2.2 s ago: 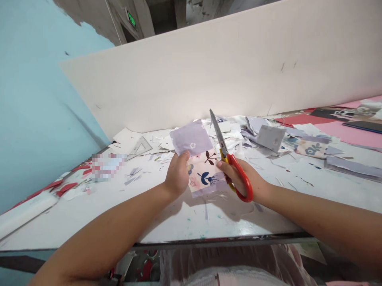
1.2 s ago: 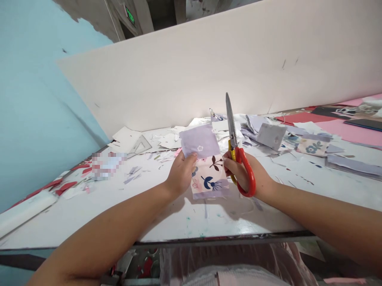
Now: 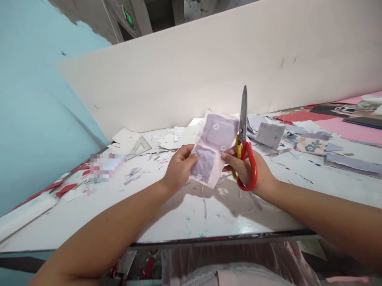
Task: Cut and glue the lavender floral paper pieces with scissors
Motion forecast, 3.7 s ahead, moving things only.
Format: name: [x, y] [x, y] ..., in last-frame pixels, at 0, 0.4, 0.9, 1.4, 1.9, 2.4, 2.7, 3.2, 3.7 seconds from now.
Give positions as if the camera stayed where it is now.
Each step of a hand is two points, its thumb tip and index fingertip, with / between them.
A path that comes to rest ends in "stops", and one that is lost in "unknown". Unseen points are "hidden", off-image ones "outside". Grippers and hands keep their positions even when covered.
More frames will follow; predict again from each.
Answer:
red and yellow scissors: [242, 143] [260, 131] [263, 123] [255, 130] [247, 136] [238, 140] [236, 141] [223, 151] [215, 157]
lavender floral two-panel paper piece: [213, 149] [211, 151] [210, 153] [200, 149] [190, 146] [200, 138] [202, 139] [180, 126] [164, 123]
left hand: [198, 156]/[201, 151] [196, 155]/[199, 154] [192, 149]/[188, 148] [182, 149]/[186, 151] [204, 164]/[202, 169] [204, 159]/[201, 154] [202, 159]/[203, 155] [188, 145]/[184, 143] [177, 137]/[172, 133]
right hand: [221, 155]/[230, 156] [234, 141]/[243, 144] [241, 130]/[247, 139] unknown

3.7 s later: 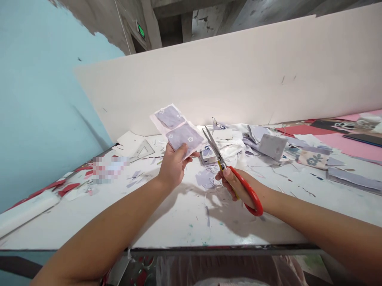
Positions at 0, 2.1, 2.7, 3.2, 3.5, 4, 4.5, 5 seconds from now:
left hand: [188, 144]/[183, 140] [191, 147]/[185, 143] [193, 149]/[189, 146] [192, 148]/[188, 145] [193, 149]/[188, 146] [192, 149]/[187, 146] stops
right hand: [223, 168]/[221, 184] [222, 170]/[228, 185] [224, 170]/[223, 185] [223, 170]/[223, 186] [222, 169]/[222, 186] [223, 167]/[222, 182] [222, 170]/[221, 185] [222, 170]/[222, 186]

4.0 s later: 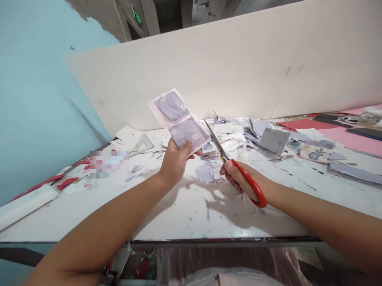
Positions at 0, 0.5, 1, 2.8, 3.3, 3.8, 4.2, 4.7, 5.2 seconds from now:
lavender floral two-panel paper piece: [180, 122] [177, 124] [174, 121] [183, 123] [185, 126] [190, 130] stops
left hand: [192, 141]/[186, 138] [190, 140]/[185, 135] [192, 139]/[185, 136] [192, 142]/[190, 140] [195, 145]/[193, 144] [198, 149]/[196, 147] [202, 152]/[200, 151] stops
right hand: [224, 161]/[222, 176] [224, 163]/[222, 180] [224, 164]/[222, 180] [223, 162]/[232, 180] [225, 160]/[228, 179] [226, 160]/[225, 177] [222, 160]/[233, 177] [225, 161]/[226, 176] [225, 163]/[226, 178]

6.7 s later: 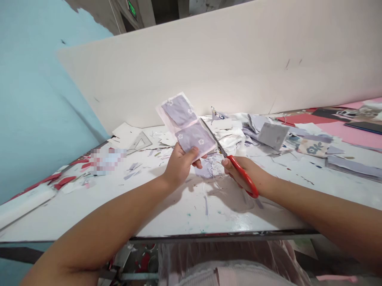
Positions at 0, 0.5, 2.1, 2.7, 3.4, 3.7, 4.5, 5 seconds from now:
red and yellow scissors: [224, 153] [225, 153] [226, 153] [230, 154] [244, 142] [248, 139] [297, 99] [305, 103]
lavender floral two-panel paper piece: [187, 126] [194, 131] [193, 130] [197, 131] [209, 173] [210, 167] [202, 152] [207, 144]
left hand: [197, 147]/[194, 146] [204, 153]/[200, 153] [202, 151]/[199, 150] [205, 153]/[202, 153] [205, 166]/[202, 155] [194, 148]/[194, 140] [200, 156]/[194, 139] [200, 138]/[196, 139]
right hand: [219, 159]/[230, 174] [223, 156]/[223, 171] [222, 157]/[227, 173] [229, 154]/[224, 171] [228, 157]/[232, 159] [224, 164]/[232, 156] [260, 122]/[264, 120] [275, 115]/[276, 130]

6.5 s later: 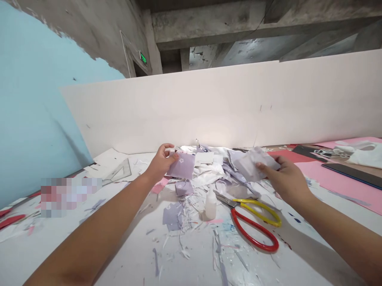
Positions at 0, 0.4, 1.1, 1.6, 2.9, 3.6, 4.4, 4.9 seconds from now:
lavender floral two-panel paper piece: [181, 164] [200, 147] [267, 146] hidden hidden hidden hidden hidden
grayish folded paper piece: [255, 164] [277, 158] [282, 156] hidden [336, 187] stops
small folded lavender floral paper piece: [184, 188] [184, 188] [184, 188] [184, 188] [168, 186] [162, 182] [153, 182] [165, 162]
left hand: [179, 154]/[174, 148] [194, 151]/[184, 146] [287, 169]/[264, 152] [175, 148]/[170, 136] [162, 185]/[156, 185] [158, 194]/[153, 163] [154, 175]/[152, 166] [164, 160]/[158, 153]
right hand: [257, 163]/[262, 164] [273, 170]/[280, 168] [269, 172]/[275, 163] unknown

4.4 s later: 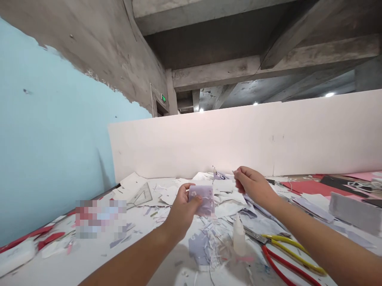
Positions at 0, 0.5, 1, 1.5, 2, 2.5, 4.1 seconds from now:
small folded lavender floral paper piece: [201, 199] [206, 185] [211, 189] [206, 193] [213, 186] [201, 183] [195, 186]
left hand: [203, 193]/[196, 187] [206, 183]/[199, 178] [207, 175]/[205, 179] [202, 172]/[205, 177] [213, 183]/[214, 175] [207, 181]/[202, 174] [201, 179]/[194, 176]
right hand: [234, 173]/[238, 182] [228, 181]/[227, 173] [221, 181]/[212, 180] [221, 199]/[205, 181] [216, 174]/[222, 186] [219, 171]/[222, 180] [293, 252]/[296, 251]

